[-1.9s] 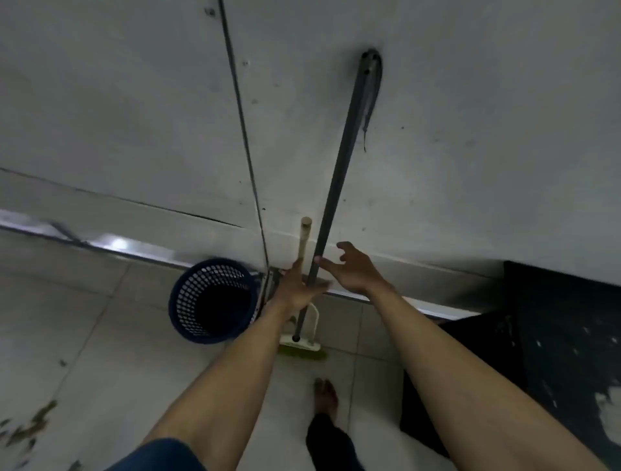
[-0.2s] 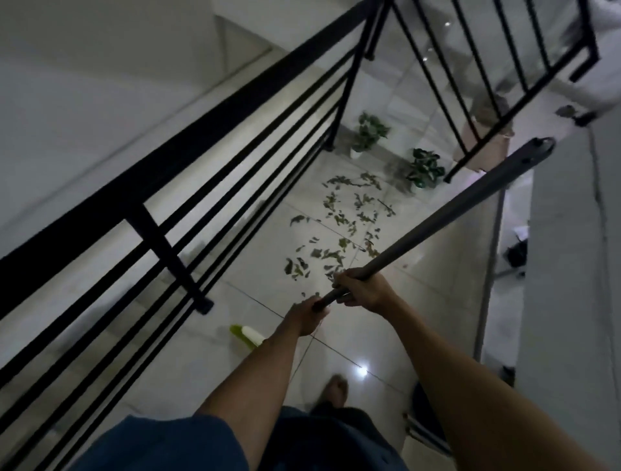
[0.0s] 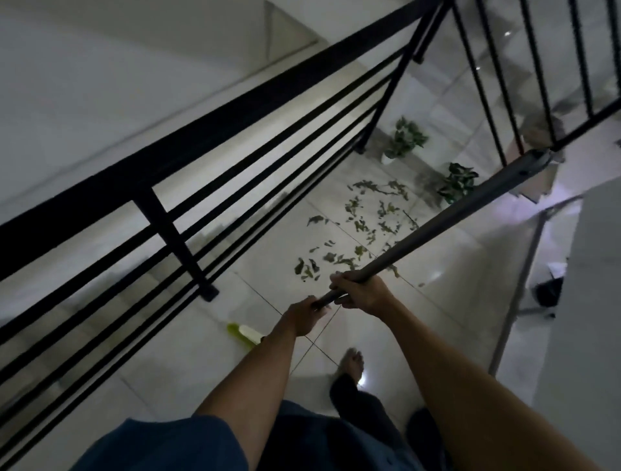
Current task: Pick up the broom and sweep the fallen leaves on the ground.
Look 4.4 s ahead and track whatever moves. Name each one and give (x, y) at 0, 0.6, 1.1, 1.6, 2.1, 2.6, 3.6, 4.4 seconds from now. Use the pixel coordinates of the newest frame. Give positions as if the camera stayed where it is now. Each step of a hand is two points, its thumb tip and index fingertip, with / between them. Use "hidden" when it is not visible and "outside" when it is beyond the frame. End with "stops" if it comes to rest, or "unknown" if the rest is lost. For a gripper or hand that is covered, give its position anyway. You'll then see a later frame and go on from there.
broom with gray handle and green bristles: (351, 282) (370, 265) (380, 255) (413, 226) (459, 190) (425, 204) (474, 191) (478, 217)

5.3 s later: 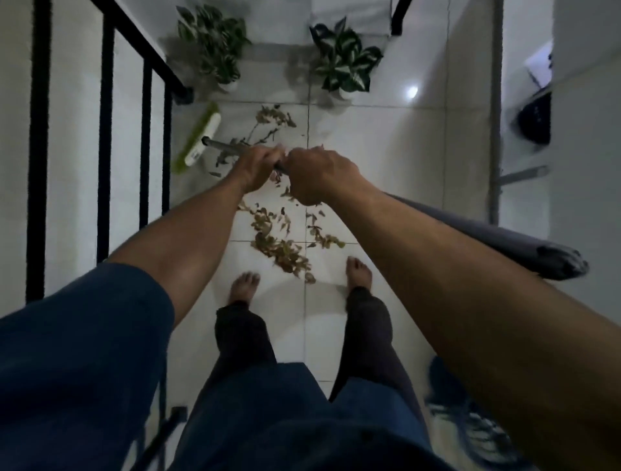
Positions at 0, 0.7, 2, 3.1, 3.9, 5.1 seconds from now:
broom with gray handle and green bristles: (283, 165) (278, 292) (279, 284) (273, 359) (284, 296) (263, 433)
left hand: (286, 146)/(284, 169) (294, 263)/(274, 285) (304, 262)/(281, 273) (302, 340)/(276, 337) (307, 275)/(282, 289) (297, 409)/(267, 407)
right hand: (301, 177)/(292, 161) (289, 318)/(277, 278) (272, 313)/(281, 263) (265, 397)/(279, 348) (287, 330)/(288, 290) outside/(270, 435)

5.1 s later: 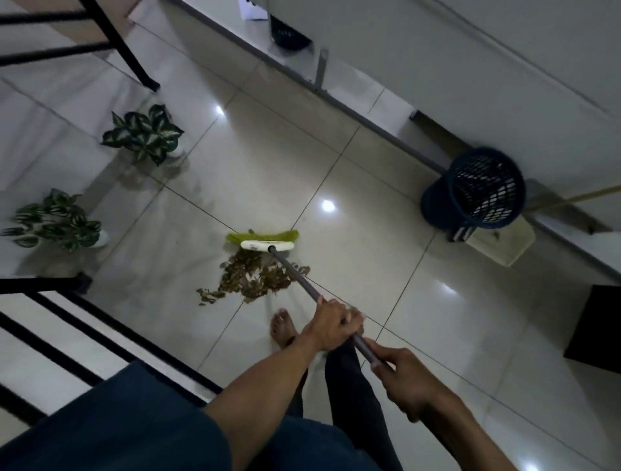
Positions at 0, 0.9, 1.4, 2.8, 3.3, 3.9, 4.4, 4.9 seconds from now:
broom with gray handle and green bristles: (359, 342) (311, 311) (212, 281) (232, 218) (182, 162) (208, 170) (153, 156) (174, 164)
left hand: (363, 311)/(346, 331) (310, 279)/(303, 303) (199, 261)/(212, 284) (218, 233)/(244, 235) (181, 183)/(190, 171) (220, 195)/(219, 185) (173, 179)/(168, 173) (208, 190)/(196, 193)
right hand: (377, 355)/(361, 335) (327, 325)/(286, 298) (233, 287)/(201, 282) (231, 192)/(225, 217) (161, 125)/(167, 144) (178, 142)/(194, 165) (109, 127)/(139, 151) (136, 143)/(157, 165)

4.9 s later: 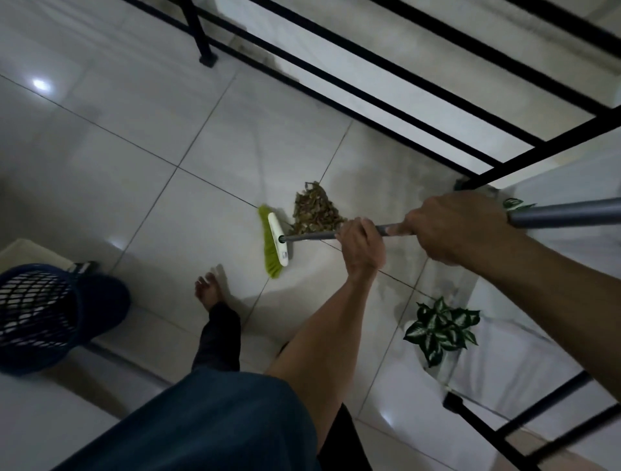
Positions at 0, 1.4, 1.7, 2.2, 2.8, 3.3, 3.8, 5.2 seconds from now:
broom with gray handle and green bristles: (386, 230) (379, 242) (359, 262) (307, 267) (261, 212) (219, 153) (222, 120) (186, 116)
left hand: (350, 217)/(363, 221) (378, 227)/(363, 229) (350, 251)/(351, 248) (323, 261)/(311, 256) (275, 207)/(273, 208) (235, 170)/(232, 167) (248, 151)/(240, 153) (210, 130)/(202, 124)
right hand: (421, 221)/(399, 215) (386, 250)/(380, 236) (363, 269)/(371, 262) (301, 278)/(324, 253) (241, 208)/(271, 206) (191, 136)/(241, 143) (194, 83)/(235, 112) (150, 93)/(189, 115)

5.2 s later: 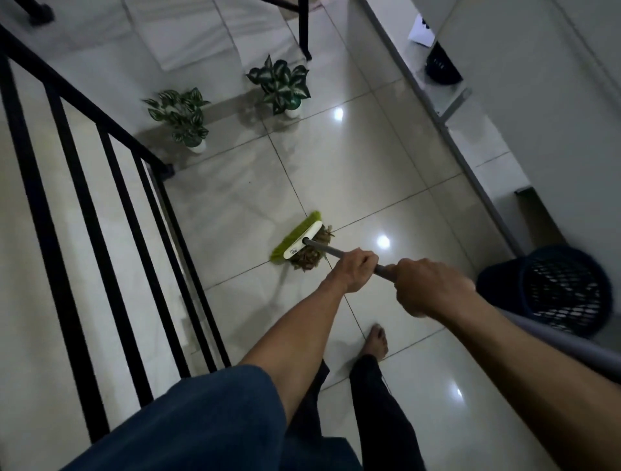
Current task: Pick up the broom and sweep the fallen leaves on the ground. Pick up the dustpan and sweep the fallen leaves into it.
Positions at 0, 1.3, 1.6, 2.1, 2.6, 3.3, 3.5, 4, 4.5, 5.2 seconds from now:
broom with gray handle and green bristles: (382, 271) outside outside outside outside outside outside outside (551, 363) (416, 232)
cream long-handled dustpan: (551, 356) (551, 356) (551, 356) outside outside outside outside outside (313, 433) (246, 284)
left hand: (367, 261)/(369, 271) outside outside outside outside outside outside outside (291, 458)/(260, 448) (175, 282)/(162, 292)
right hand: (408, 279)/(382, 263) outside outside outside outside outside outside outside (535, 368)/(540, 363) (391, 238)/(404, 250)

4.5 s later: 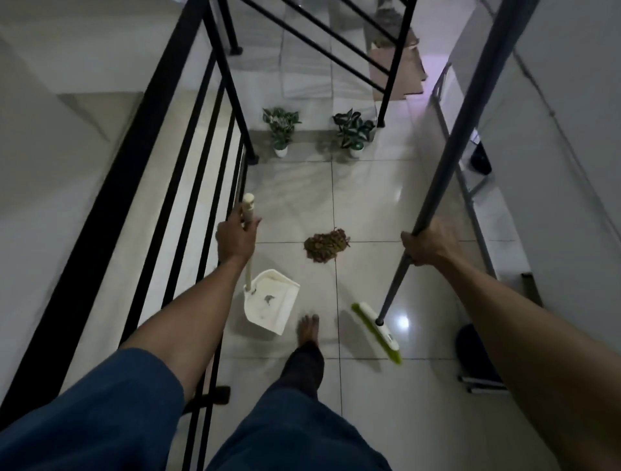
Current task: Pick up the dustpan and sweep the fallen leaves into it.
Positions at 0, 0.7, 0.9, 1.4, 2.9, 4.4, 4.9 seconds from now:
broom with gray handle and green bristles: (415, 238) (379, 178) (376, 178) (376, 178) (402, 159) (367, 178) (365, 156)
cream long-handled dustpan: (268, 298) (275, 224) (277, 225) (278, 226) (287, 225) stops
pile of fallen leaves: (326, 245) (326, 245) (326, 245) (326, 245) (326, 245) (321, 201) (311, 163)
left hand: (260, 217)/(248, 210) (241, 161)/(232, 166) (238, 154)/(229, 159) (234, 153)/(224, 158) (401, 172)/(396, 179) (363, 191)/(360, 194) (365, 169)/(362, 174)
right hand: (405, 235)/(411, 241) (364, 177)/(370, 189) (360, 178)/(366, 191) (360, 184)/(365, 188) (403, 133)/(409, 142) (370, 160)/(366, 162) (367, 135)/(363, 138)

